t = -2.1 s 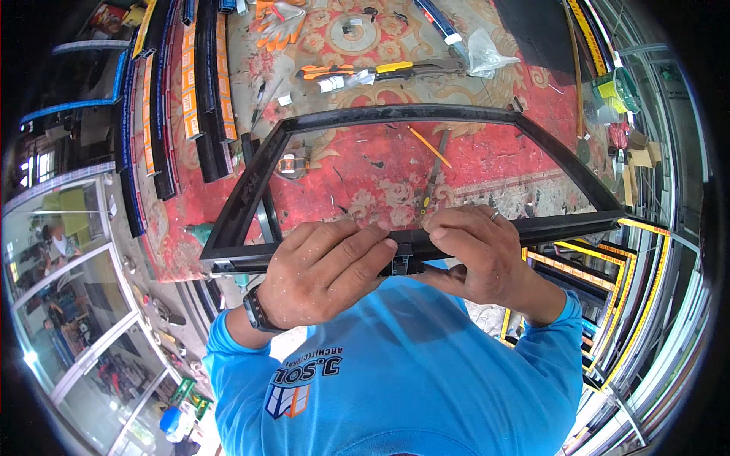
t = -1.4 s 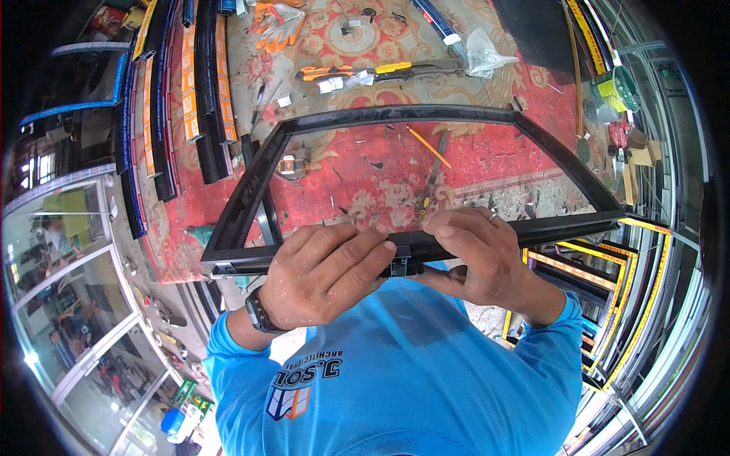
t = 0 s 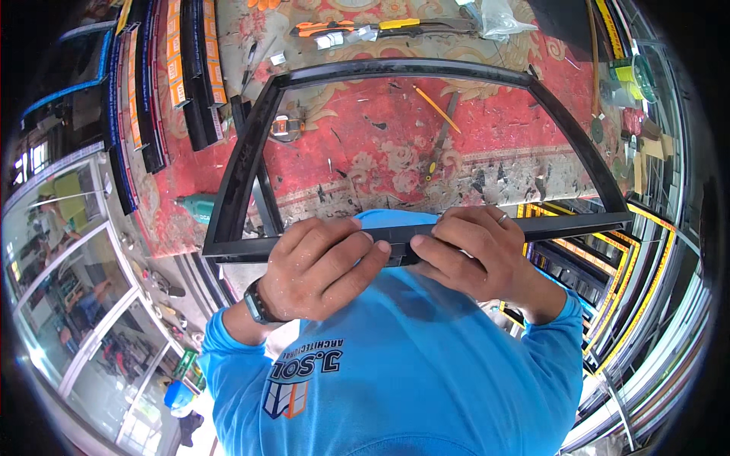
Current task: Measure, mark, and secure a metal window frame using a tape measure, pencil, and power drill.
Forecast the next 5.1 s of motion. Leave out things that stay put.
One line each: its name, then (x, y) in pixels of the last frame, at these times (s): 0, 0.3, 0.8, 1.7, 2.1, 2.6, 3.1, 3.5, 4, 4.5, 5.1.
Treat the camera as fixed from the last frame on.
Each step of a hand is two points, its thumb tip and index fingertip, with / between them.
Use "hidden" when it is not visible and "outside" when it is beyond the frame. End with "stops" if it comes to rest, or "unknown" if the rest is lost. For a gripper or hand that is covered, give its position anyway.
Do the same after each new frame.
black metal window frame: (405, 67) (400, 68) (398, 67) (398, 67) (400, 65) (401, 65) (404, 65) (402, 65) (410, 65) (408, 65) (434, 30)
small black aluminium profile piece: (398, 255) (394, 254) (391, 252) (388, 234) (389, 223) (387, 222) (384, 199) (383, 151) (383, 155) (378, 243) (383, 208)
yellow pencil: (437, 108) (437, 108) (437, 108) (437, 108) (437, 108) (437, 108) (437, 108) (437, 108) (437, 108) (425, 105) (482, 247)
left hand: (362, 261)/(383, 244) (360, 259)/(378, 239) (369, 252)/(374, 235) (356, 238)/(370, 212) (355, 235)/(370, 200) (353, 234)/(370, 198) (347, 214)/(363, 168) (347, 175)/(358, 117) (349, 175)/(364, 119) (357, 251)/(370, 224) (370, 208)/(383, 195)
right hand: (427, 258)/(414, 242) (414, 257)/(401, 238) (408, 258)/(412, 226) (409, 239)/(400, 211) (411, 232)/(402, 198) (416, 234)/(403, 201) (409, 215)/(399, 171) (410, 183)/(399, 117) (438, 285)/(437, 255) (439, 118)/(447, 111) (472, 255)/(470, 262)

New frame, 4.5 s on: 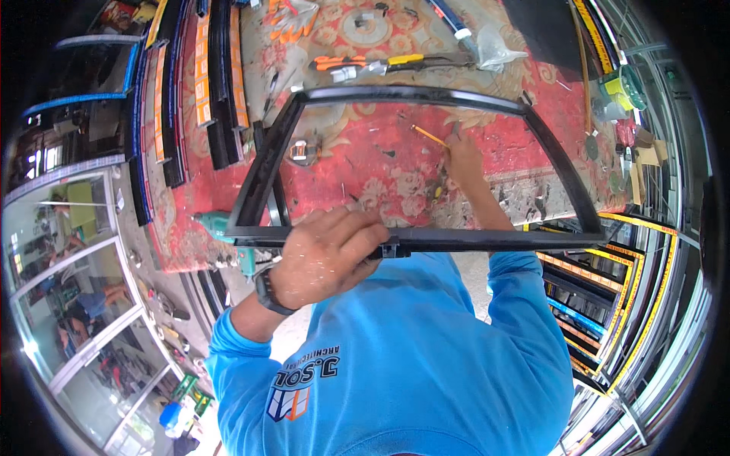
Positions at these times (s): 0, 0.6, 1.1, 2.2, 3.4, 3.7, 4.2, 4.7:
black metal window frame: (413, 93) (437, 60) (429, 62) stops
small black aluminium profile piece: (389, 250) (392, 231) (393, 239) (387, 233) (381, 233) (379, 233) (377, 234) (385, 195)
yellow pencil: (430, 137) (486, 272) (404, 229) (396, 206) (399, 207) (397, 208) (392, 210) (397, 173)
left hand: (369, 259)/(382, 231) (380, 232)/(392, 218) (388, 246)/(390, 224) (385, 252)/(390, 213) (386, 248)/(388, 216) (384, 248)/(385, 218) (384, 248)/(386, 218) (381, 212)/(377, 189)
right hand: (443, 147)/(450, 141) (478, 279)/(476, 286) (392, 246)/(398, 233) (395, 231)/(391, 236) (392, 237)/(389, 236) (390, 237)/(388, 236) (388, 237)/(384, 237) (392, 199)/(388, 198)

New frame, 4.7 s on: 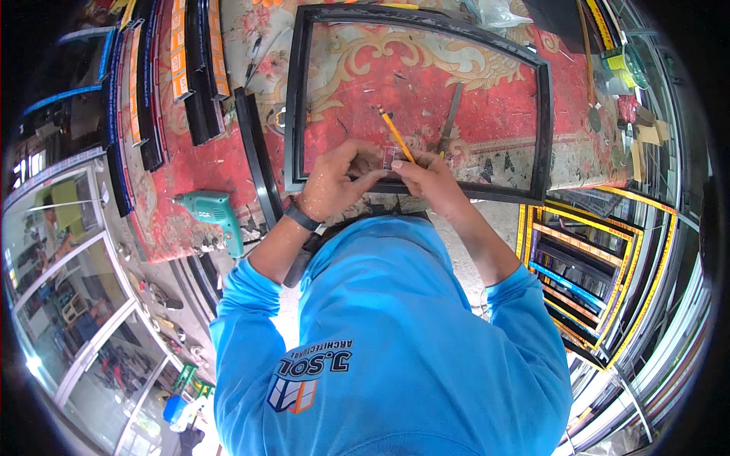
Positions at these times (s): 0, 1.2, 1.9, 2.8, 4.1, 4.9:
small black aluminium profile piece: (386, 160) (371, 142) (375, 152) stops
yellow pencil: (397, 136) (415, 98) (410, 122) stops
left hand: (382, 178)/(376, 152) (374, 150)/(370, 134) (376, 159)/(374, 149) stops
right hand: (393, 164)/(388, 163) (402, 110)/(395, 122) (390, 142)/(392, 141) stops

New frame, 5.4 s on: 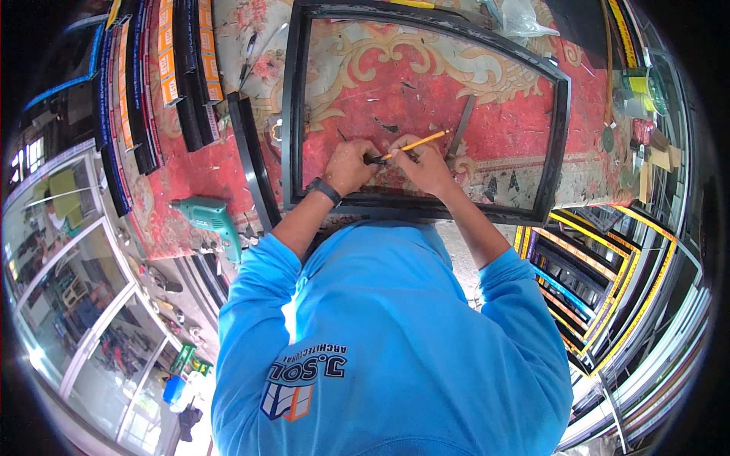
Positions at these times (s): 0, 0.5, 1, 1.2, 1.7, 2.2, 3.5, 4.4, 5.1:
black metal window frame: (439, 21) (439, 21) (436, 42) (431, 55) (439, 60) (443, 61) (444, 55) (450, 51) (446, 78)
small black aluminium profile piece: (375, 160) (378, 162) (371, 193) (399, 246) (434, 244) (450, 243) (454, 244) (458, 232) (485, 239)
yellow pencil: (416, 142) (398, 123) stops
left hand: (376, 166)/(374, 155) (374, 169)/(372, 158) (370, 202)/(375, 184) (399, 260)/(393, 235) (420, 257)/(429, 238) (435, 262)/(446, 242) (418, 250)/(439, 229) (423, 242)/(449, 213) (430, 252)/(478, 225)
right hand: (393, 151)/(392, 152) (412, 193)/(419, 166) (428, 237)/(426, 214) (449, 251)/(450, 226) (443, 253)/(454, 218) (468, 246)/(475, 219) (466, 247)/(469, 230) (477, 235)/(474, 213) (494, 252)/(509, 216)

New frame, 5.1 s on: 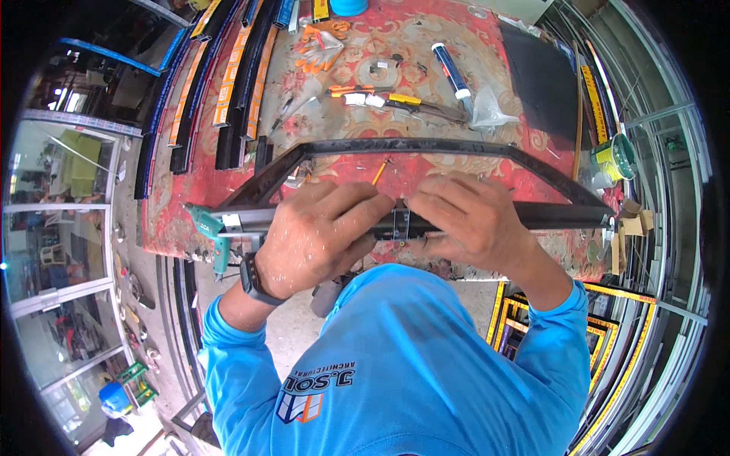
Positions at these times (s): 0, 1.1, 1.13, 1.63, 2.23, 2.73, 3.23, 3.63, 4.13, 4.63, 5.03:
black metal window frame: (406, 146) (396, 320) (397, 318) (410, 300) (389, 317) (394, 333) (389, 317) (389, 311) stops
small black aluminium profile piece: (400, 223) (391, 271) (389, 267) (379, 300) (380, 373) (378, 381) (376, 399) stops
left hand: (363, 234)/(388, 199) (343, 299)/(370, 247) (342, 298)/(368, 249) (341, 318)/(358, 279) (345, 375)/(371, 363) (340, 384)/(366, 373) (350, 398)/(361, 390) (347, 399)/(360, 390) (354, 406)/(361, 395) stops
right hand: (416, 249)/(413, 201) (418, 289)/(418, 247) (418, 285)/(418, 244) (399, 319)/(394, 286) (399, 376)/(395, 361) (392, 390)/(390, 374) (395, 403)/(386, 388) (395, 402)/(385, 389) (393, 401)/(384, 392) (387, 406)/(382, 394) (387, 405)/(383, 391)

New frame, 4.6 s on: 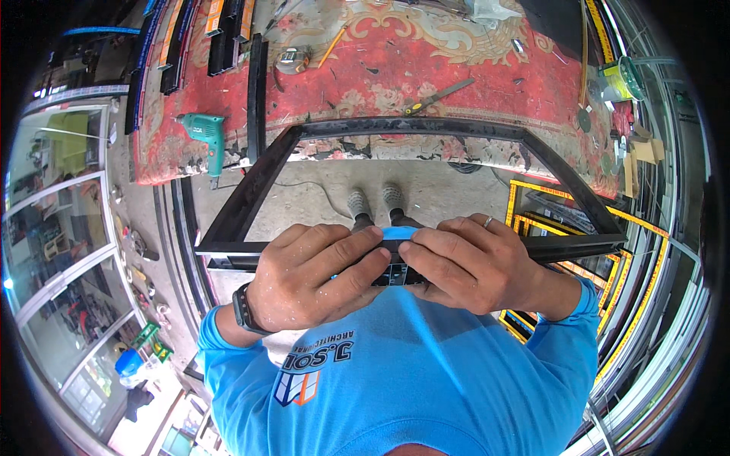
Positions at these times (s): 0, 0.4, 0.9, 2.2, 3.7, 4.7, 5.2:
black metal window frame: (408, 125) (407, 125) (405, 127) (389, 127) (352, 180) (573, 176) (579, 178)
small black aluminium profile piece: (397, 274) (396, 268) (397, 262) (412, 203) (388, 178) hidden hidden
green power drill: (205, 132) (205, 132) (205, 132) (205, 132) (86, 421) hidden hidden
left hand: (370, 282)/(381, 254) (369, 276)/(379, 247) (368, 270)/(378, 237) (156, 134)/(148, 139) unknown
right hand: (413, 279)/(408, 248) (413, 277)/(409, 243) (414, 273)/(411, 238) (432, 224)/(420, 178) (412, 196)/(401, 156) (400, 197)/(398, 143) (403, 195)/(397, 137)

